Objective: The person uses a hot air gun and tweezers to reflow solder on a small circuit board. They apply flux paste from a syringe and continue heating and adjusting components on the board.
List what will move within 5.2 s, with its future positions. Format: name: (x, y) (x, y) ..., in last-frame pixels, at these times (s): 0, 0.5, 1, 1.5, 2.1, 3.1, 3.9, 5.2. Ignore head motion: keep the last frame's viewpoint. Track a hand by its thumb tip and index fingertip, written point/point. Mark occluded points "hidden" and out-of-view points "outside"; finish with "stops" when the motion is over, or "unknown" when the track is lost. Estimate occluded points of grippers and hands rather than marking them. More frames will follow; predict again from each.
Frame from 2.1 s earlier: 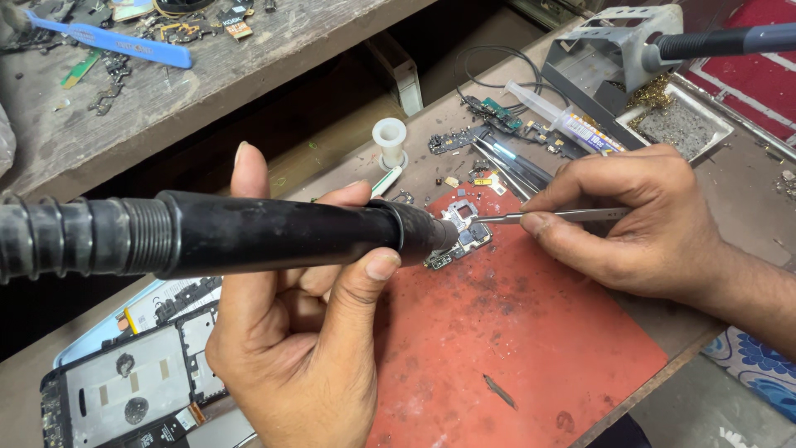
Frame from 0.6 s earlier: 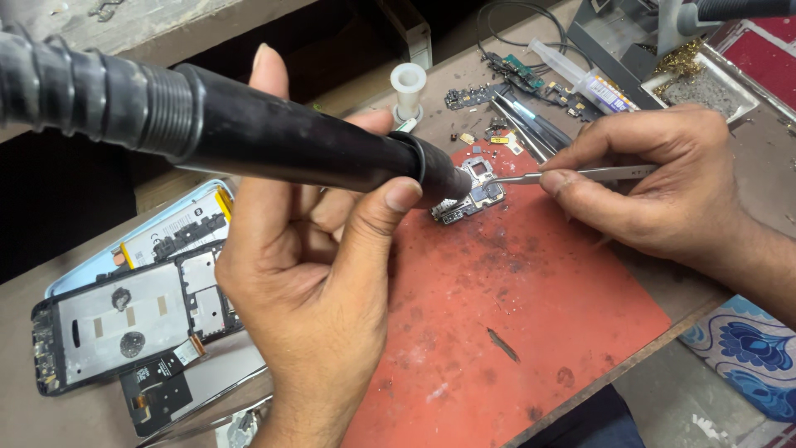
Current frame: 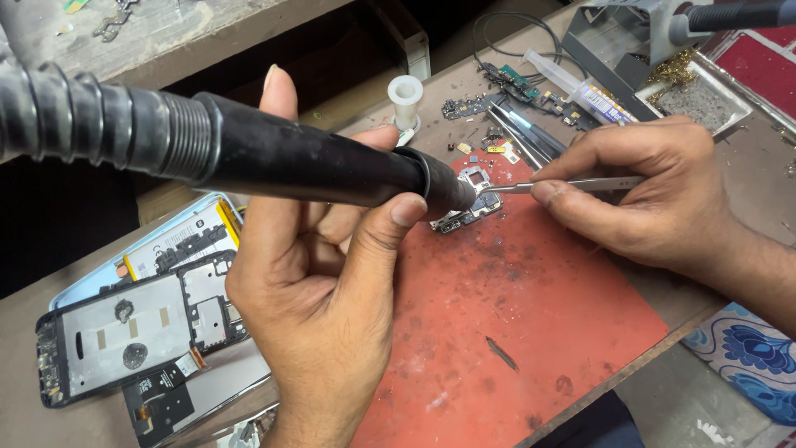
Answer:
left hand: (405, 197)/(279, 99) (409, 194)/(275, 88) (406, 195)/(274, 93) (410, 194)/(280, 97) (413, 195)/(282, 89) (411, 195)/(284, 94) (399, 188)/(268, 86) (407, 193)/(284, 91)

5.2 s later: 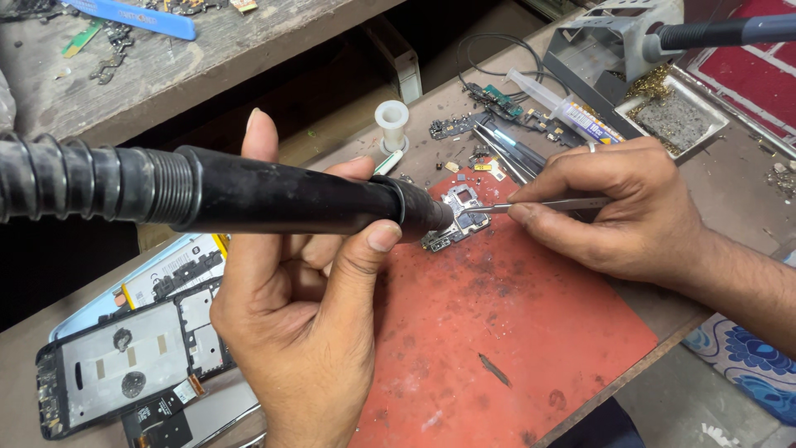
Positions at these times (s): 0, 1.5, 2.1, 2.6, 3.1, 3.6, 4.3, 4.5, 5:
black hot air gun: (305, 202) (306, 203) (287, 204) (287, 203) (289, 205) (291, 204) (290, 203) (284, 202) (281, 198)
metal tweezers: (537, 207) (545, 208) (557, 151) (532, 164) (531, 164) (533, 164) (532, 161) (527, 162) (511, 170)
left hand: (385, 218)/(264, 128) (389, 219)/(271, 127) (374, 218)/(241, 127) (375, 223)/(246, 136) (375, 221)/(247, 132) (376, 220)/(251, 133) (374, 221)/(250, 134) (371, 219)/(244, 130) (366, 210)/(234, 129)
right hand: (527, 211)/(527, 206) (537, 212)/(535, 211) (554, 158)/(551, 146) (530, 175)/(521, 156) (529, 176)/(519, 158) (530, 177)/(519, 157) (534, 173)/(524, 156) (535, 170)/(527, 157) (526, 174)/(518, 161)

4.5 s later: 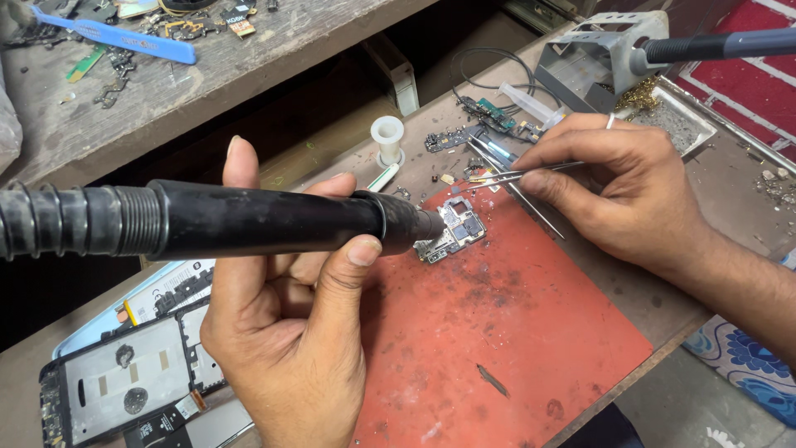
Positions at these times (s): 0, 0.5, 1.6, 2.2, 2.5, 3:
metal tweezers: (520, 174) (504, 182) (503, 192) stops

